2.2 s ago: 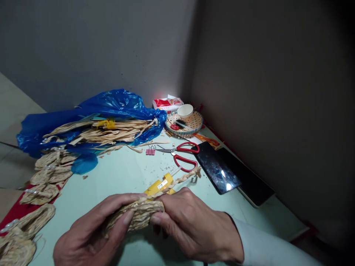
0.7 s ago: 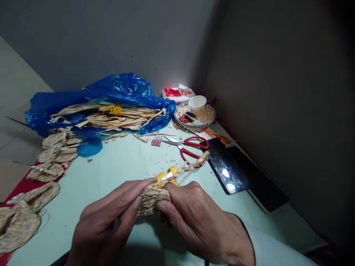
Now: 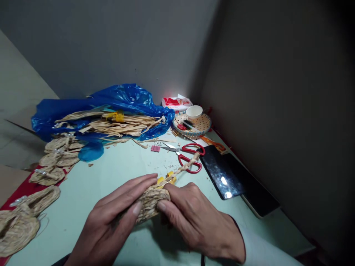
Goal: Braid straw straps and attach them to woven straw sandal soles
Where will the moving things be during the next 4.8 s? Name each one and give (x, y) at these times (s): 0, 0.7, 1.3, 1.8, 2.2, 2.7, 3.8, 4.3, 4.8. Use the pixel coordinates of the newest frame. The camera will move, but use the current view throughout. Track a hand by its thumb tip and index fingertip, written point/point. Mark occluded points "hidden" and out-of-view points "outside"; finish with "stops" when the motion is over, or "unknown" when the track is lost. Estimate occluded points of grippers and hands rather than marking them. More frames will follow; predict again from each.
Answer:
woven straw sandal sole with braided tail: (145, 205) (144, 210) (147, 209) (144, 206) (144, 201) (143, 201) (144, 206) (145, 208) (148, 216)
left hand: (139, 199)/(151, 182) (142, 197)/(149, 188) (140, 202)/(151, 188) (105, 185)/(125, 172) (103, 164)/(101, 176) (123, 172)/(117, 195) (147, 195)/(146, 188) (148, 202)/(152, 200) (152, 201)/(148, 202)
right hand: (158, 204)/(167, 215) (157, 202)/(168, 214) (158, 204)/(167, 216) (161, 200)/(165, 215) (165, 182)/(169, 206) (161, 184)/(169, 207) (155, 203)/(167, 210) (159, 207)/(157, 215) (166, 194)/(164, 197)

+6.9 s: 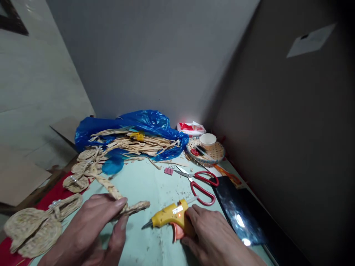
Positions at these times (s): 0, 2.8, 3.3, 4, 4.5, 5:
woven straw sandal sole with braided tail: (123, 209) (144, 231) (140, 227) (138, 227) (134, 225) (132, 224)
yellow hot glue gun: (173, 215) (211, 222) stops
left hand: (114, 214)/(118, 203) (137, 228)/(150, 216) (134, 226)/(146, 212) (130, 224)/(141, 211) (127, 222)/(137, 211) (126, 219)/(134, 207)
right hand: (187, 238)/(190, 235) (216, 243)/(213, 247) (214, 242)/(209, 242) (215, 240)/(211, 247) (217, 242)/(207, 240) (216, 241)/(205, 242)

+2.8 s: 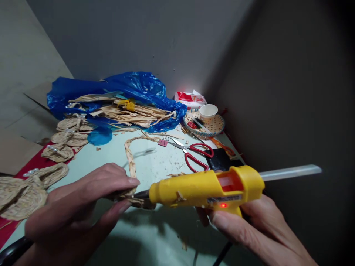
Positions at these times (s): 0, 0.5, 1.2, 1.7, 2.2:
woven straw sandal sole with braided tail: (129, 199) (124, 196) (123, 196) (119, 194) (117, 192)
left hand: (123, 196)/(134, 185) (120, 194)/(131, 182) (116, 192)/(124, 181) (112, 190)/(120, 180) (111, 187)/(118, 176)
right hand: (211, 212)/(205, 212) (209, 211)/(201, 209) (210, 210)/(204, 214) (213, 212)/(201, 208) (212, 211)/(198, 210)

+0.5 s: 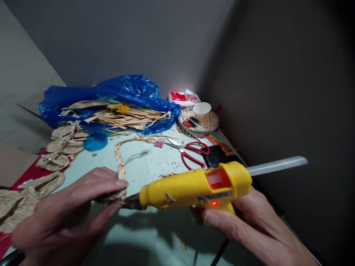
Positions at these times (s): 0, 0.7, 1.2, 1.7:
left hand: (114, 198)/(122, 185) (110, 196)/(116, 184) (107, 194)/(112, 184) (106, 192)/(111, 180)

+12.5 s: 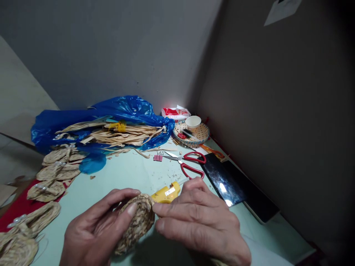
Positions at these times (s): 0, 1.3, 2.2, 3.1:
woven straw sandal sole with braided tail: (135, 224) (129, 237) (136, 236) (142, 245)
left hand: (142, 200)/(133, 193) (142, 205)/(141, 200) (143, 200)/(139, 191) (137, 202)/(133, 194)
right hand: (176, 237)/(157, 227) (157, 219)/(149, 224) (151, 216)/(144, 215) (152, 206)/(148, 205)

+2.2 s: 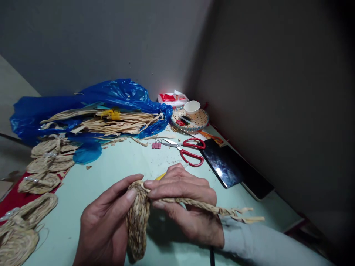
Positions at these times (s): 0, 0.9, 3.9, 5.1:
woven straw sandal sole with braided tail: (138, 220) (146, 228) (159, 200) (159, 202)
left hand: (143, 186)/(138, 177) (137, 188)/(133, 181) (139, 179)/(136, 178) (140, 182)/(139, 180)
right hand: (153, 200)/(145, 200) (153, 191)/(150, 189) unknown

